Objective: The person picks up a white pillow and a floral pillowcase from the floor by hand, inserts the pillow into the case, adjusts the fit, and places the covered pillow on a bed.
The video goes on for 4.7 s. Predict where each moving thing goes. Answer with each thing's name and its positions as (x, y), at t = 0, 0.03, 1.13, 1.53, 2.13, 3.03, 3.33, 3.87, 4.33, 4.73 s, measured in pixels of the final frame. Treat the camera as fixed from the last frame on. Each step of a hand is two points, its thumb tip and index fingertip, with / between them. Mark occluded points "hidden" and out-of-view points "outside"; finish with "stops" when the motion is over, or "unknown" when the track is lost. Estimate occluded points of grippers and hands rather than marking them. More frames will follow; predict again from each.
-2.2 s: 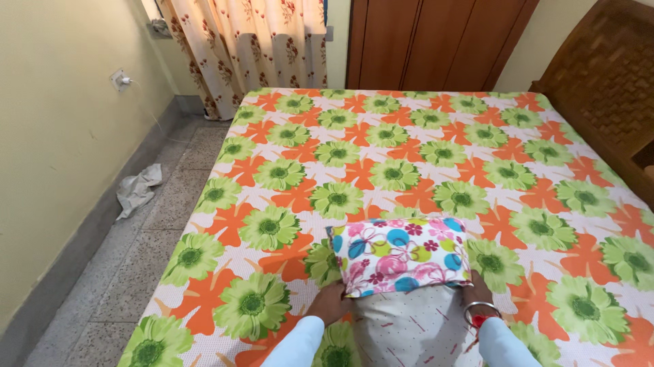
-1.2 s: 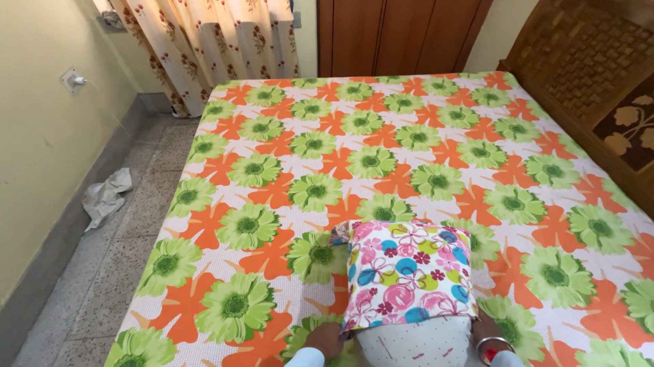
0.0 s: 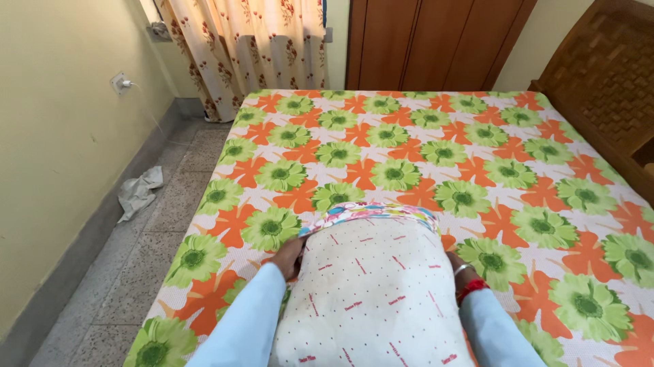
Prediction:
white pillow: (370, 294) (372, 295) (383, 118) (390, 102) (378, 126) (388, 147) (378, 77) hidden hidden hidden
floral pillowcase: (373, 212) (373, 213) (367, 216) (369, 187) (373, 181) (374, 200) (364, 153) (356, 231) (343, 259) (352, 253)
left hand: (302, 246)/(307, 252) (301, 249)/(306, 254) (301, 132)/(297, 141) (297, 98)/(291, 105) (296, 118)/(278, 127) (296, 122)/(287, 131) (287, 61)/(291, 64) (286, 243)/(281, 244) (286, 336)/(283, 324) (312, 366)/(308, 341)
right hand: (430, 251)/(431, 249) (430, 250)/(431, 247) (449, 158)/(450, 154) (469, 113)/(471, 116) (464, 127)/(478, 132) (467, 146)/(468, 148) (459, 84)/(456, 86) (444, 237)/(443, 236) (431, 315)/(434, 307) (405, 338)/(402, 329)

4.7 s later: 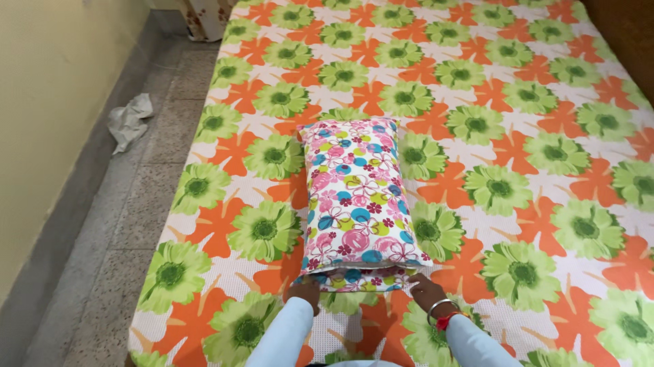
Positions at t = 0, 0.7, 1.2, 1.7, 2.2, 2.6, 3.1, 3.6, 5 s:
floral pillowcase: (358, 202) (358, 193) (368, 191) (349, 195) (336, 198) (337, 203) (340, 200) (338, 206) (345, 208)
left hand: (317, 311)/(313, 287) (322, 278)/(317, 273) (341, 295)/(335, 282) (292, 263)/(291, 252) (283, 252)/(280, 241) (283, 262)/(284, 247) (293, 248)/(289, 243) (293, 255)/(285, 251) (288, 264)/(286, 253)
right hand: (410, 285)/(408, 276) (420, 302)/(416, 292) (405, 292)/(401, 284) (373, 278)/(376, 267) (403, 253)/(395, 243) (401, 256)/(395, 250) (400, 239)/(399, 239) (403, 255)/(401, 246) (403, 265)/(398, 265)

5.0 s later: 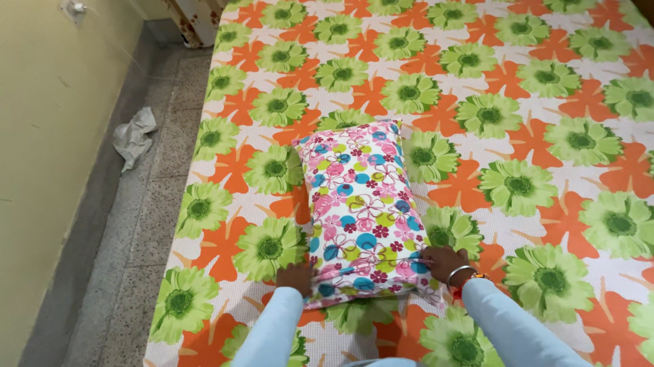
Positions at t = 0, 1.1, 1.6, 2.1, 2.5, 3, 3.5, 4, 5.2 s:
floral pillowcase: (362, 212) (366, 208) (361, 211) (355, 219) (353, 194) (335, 191) (293, 201) (281, 206) (279, 212)
left hand: (311, 278)/(308, 266) (332, 257)/(330, 256) (321, 260)/(313, 250) (319, 285)/(317, 291) (284, 226)/(289, 237) (224, 178)/(203, 169) (337, 179)/(298, 150) (313, 184)/(287, 161) (331, 211)/(321, 173)
right hand: (430, 265)/(425, 265) (431, 244)/(427, 243) (426, 251)/(429, 243) (419, 265)/(416, 262) (433, 192)/(436, 175) (433, 140)/(415, 139) (367, 182)/(364, 158) (332, 188)/(330, 177) (346, 185)/(335, 159)

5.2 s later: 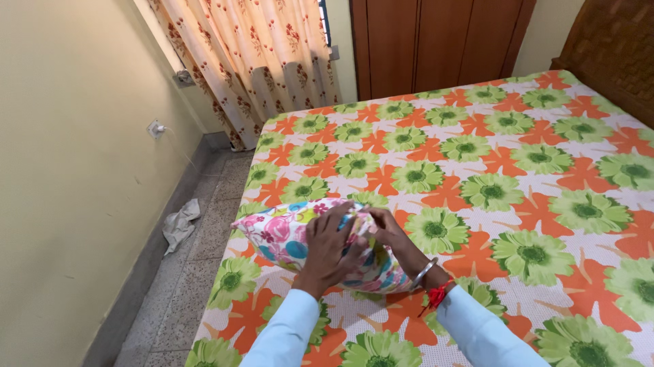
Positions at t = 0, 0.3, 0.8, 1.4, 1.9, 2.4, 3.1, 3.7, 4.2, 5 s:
floral pillowcase: (322, 245) (339, 239) (362, 246) (332, 283) (332, 299) (331, 306) (328, 303) (358, 287) (396, 261) (394, 285)
left hand: (364, 240)/(356, 216) (376, 223)/(364, 191) (299, 214)/(286, 210) (278, 231)/(264, 230) (265, 269)/(266, 260) (267, 265)/(271, 264) (299, 245)/(294, 246) (318, 220)/(317, 224) (330, 206)/(329, 208) (334, 214)/(336, 221)
right hand: (375, 229)/(366, 211) (388, 229)/(389, 206) (421, 258)/(428, 230) (350, 287)/(347, 263) (308, 308)/(315, 291) (306, 246)/(307, 237) (308, 237)/(310, 230) (403, 251)/(403, 258) (429, 227)/(428, 233) (428, 251)/(431, 265)

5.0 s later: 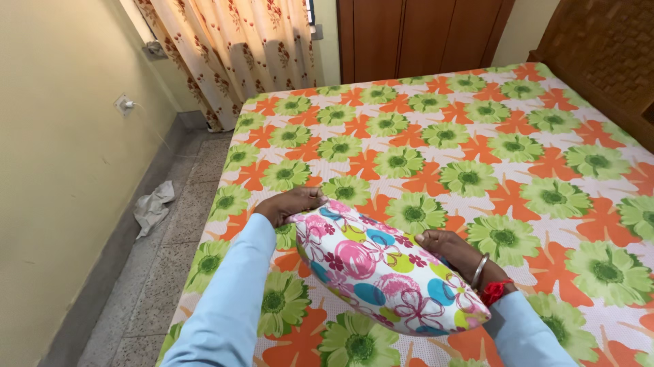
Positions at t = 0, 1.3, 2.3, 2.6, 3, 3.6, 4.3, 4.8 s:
floral pillowcase: (383, 270) (376, 259) (370, 278) (368, 292) (380, 287) (398, 302) (399, 296) (386, 283)
left hand: (326, 198)/(327, 205) (302, 228)/(299, 223) (285, 302)/(278, 308) (280, 309)/(278, 309) (291, 303)/(288, 306) (293, 305)/(286, 310) (319, 309)/(314, 307) (304, 333)/(298, 339)
right hand: (419, 238)/(421, 252) (348, 302)/(346, 297) (343, 285)/(336, 268) (384, 239)/(388, 224) (310, 309)/(307, 290) (324, 324)/(311, 309) (333, 341)/(325, 337) (341, 337)/(324, 329)

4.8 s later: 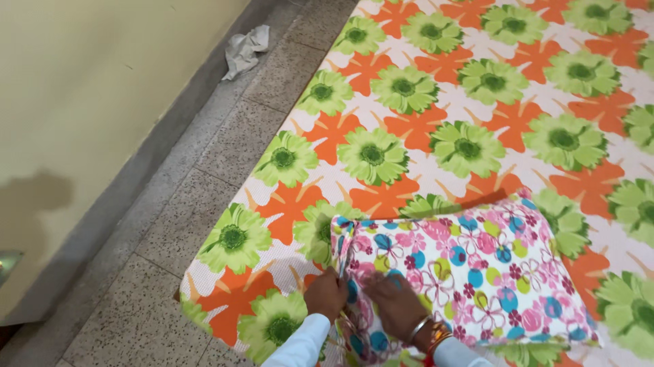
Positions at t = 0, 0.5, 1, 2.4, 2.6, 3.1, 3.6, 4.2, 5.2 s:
floral pillowcase: (460, 280) (470, 282) (476, 274) (482, 284) (483, 282) (478, 278) (483, 272) (490, 286) (479, 285)
left hand: (343, 279)/(335, 280) (359, 276)/(353, 268) (371, 306)/(383, 298) (365, 245)/(366, 225) (369, 237)/(359, 230) (374, 251)/(374, 241) (388, 262)/(373, 254) (372, 260)/(369, 257) (400, 264)/(398, 260)
right hand: (382, 306)/(367, 289) (363, 308)/(355, 288) (423, 323)/(411, 313) (410, 327)/(411, 331) (453, 338)/(446, 331) (438, 345)/(439, 325) (406, 296)/(394, 283) (379, 281)/(395, 272) (401, 262)/(403, 257)

